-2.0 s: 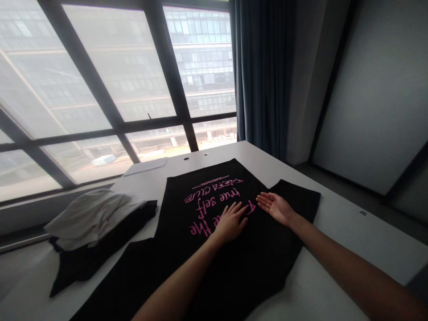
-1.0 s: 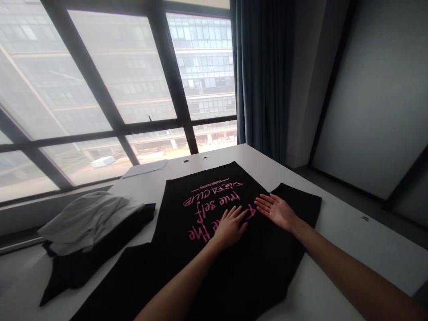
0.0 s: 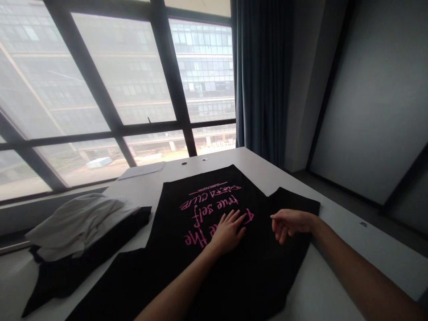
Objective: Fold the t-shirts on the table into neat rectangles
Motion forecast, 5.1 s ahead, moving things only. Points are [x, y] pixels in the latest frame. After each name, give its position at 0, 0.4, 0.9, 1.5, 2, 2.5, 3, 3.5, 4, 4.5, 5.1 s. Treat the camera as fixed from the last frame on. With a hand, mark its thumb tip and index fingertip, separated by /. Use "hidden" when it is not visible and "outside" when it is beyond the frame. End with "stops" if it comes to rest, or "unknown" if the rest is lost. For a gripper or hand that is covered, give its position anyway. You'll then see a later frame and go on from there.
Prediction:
right hand: [270, 216]/[275, 231] [263, 208]/[259, 214] [266, 214]/[268, 226] [274, 197]/[269, 200] [277, 197]/[272, 196] [270, 201]/[263, 201] [271, 197]/[265, 198] [285, 192]/[279, 191] [278, 197]/[271, 198] [273, 199]/[266, 202] [273, 200]/[267, 203]

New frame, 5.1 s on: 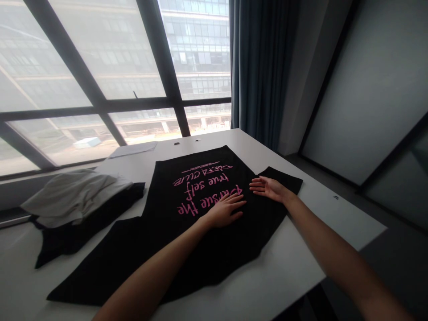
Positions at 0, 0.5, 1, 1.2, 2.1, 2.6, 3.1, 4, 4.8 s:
right hand: [259, 177]/[254, 180] [263, 185]/[264, 196] [268, 189]/[273, 199] [264, 199]/[271, 207] [259, 177]/[255, 172] [249, 186]/[251, 179] [253, 186]/[255, 178] [258, 183]/[262, 176] [250, 191]/[248, 181]

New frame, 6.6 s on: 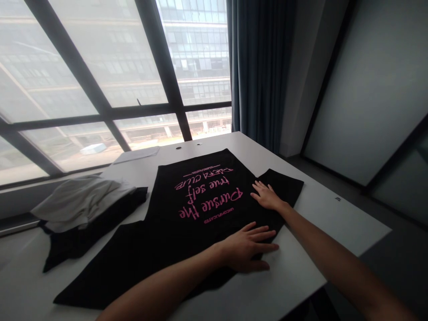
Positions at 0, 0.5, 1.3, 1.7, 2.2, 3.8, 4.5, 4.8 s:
right hand: [251, 193]/[252, 185] [252, 193]/[252, 185] [252, 194]/[251, 185] [252, 194]/[251, 185] [255, 186]/[257, 176] [295, 182]/[298, 176] [274, 170]/[274, 161] [262, 177]/[259, 168]

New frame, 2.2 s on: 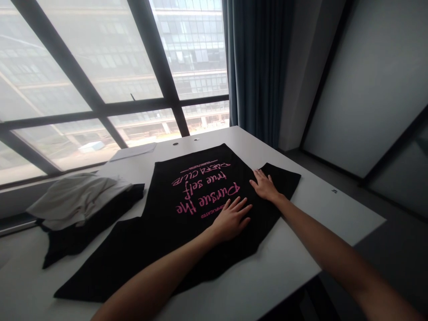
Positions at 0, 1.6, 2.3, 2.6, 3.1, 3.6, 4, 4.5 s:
right hand: [251, 180]/[254, 171] [291, 175]/[295, 170] [270, 164]/[270, 155] [258, 171]/[255, 161] [245, 183]/[240, 178] [263, 169]/[259, 168] [255, 181]/[251, 174] [253, 179]/[252, 173]

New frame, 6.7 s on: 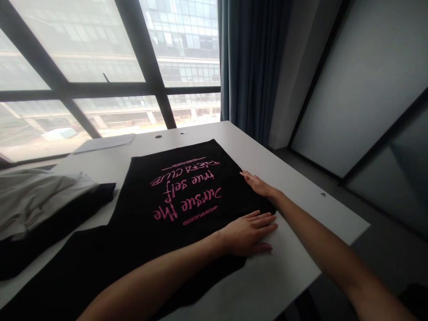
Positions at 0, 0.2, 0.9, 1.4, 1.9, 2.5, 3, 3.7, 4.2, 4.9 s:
left hand: [272, 254]/[281, 229] [274, 258]/[280, 231] [248, 199]/[253, 194] [238, 197]/[232, 182] unknown
right hand: [244, 176]/[238, 173] [244, 176]/[238, 173] [237, 189]/[236, 178] [237, 187]/[238, 176] [237, 187]/[238, 176] [237, 188]/[238, 177] [238, 187]/[238, 177] [245, 181]/[247, 173] [242, 182]/[243, 174] [239, 184]/[241, 172]

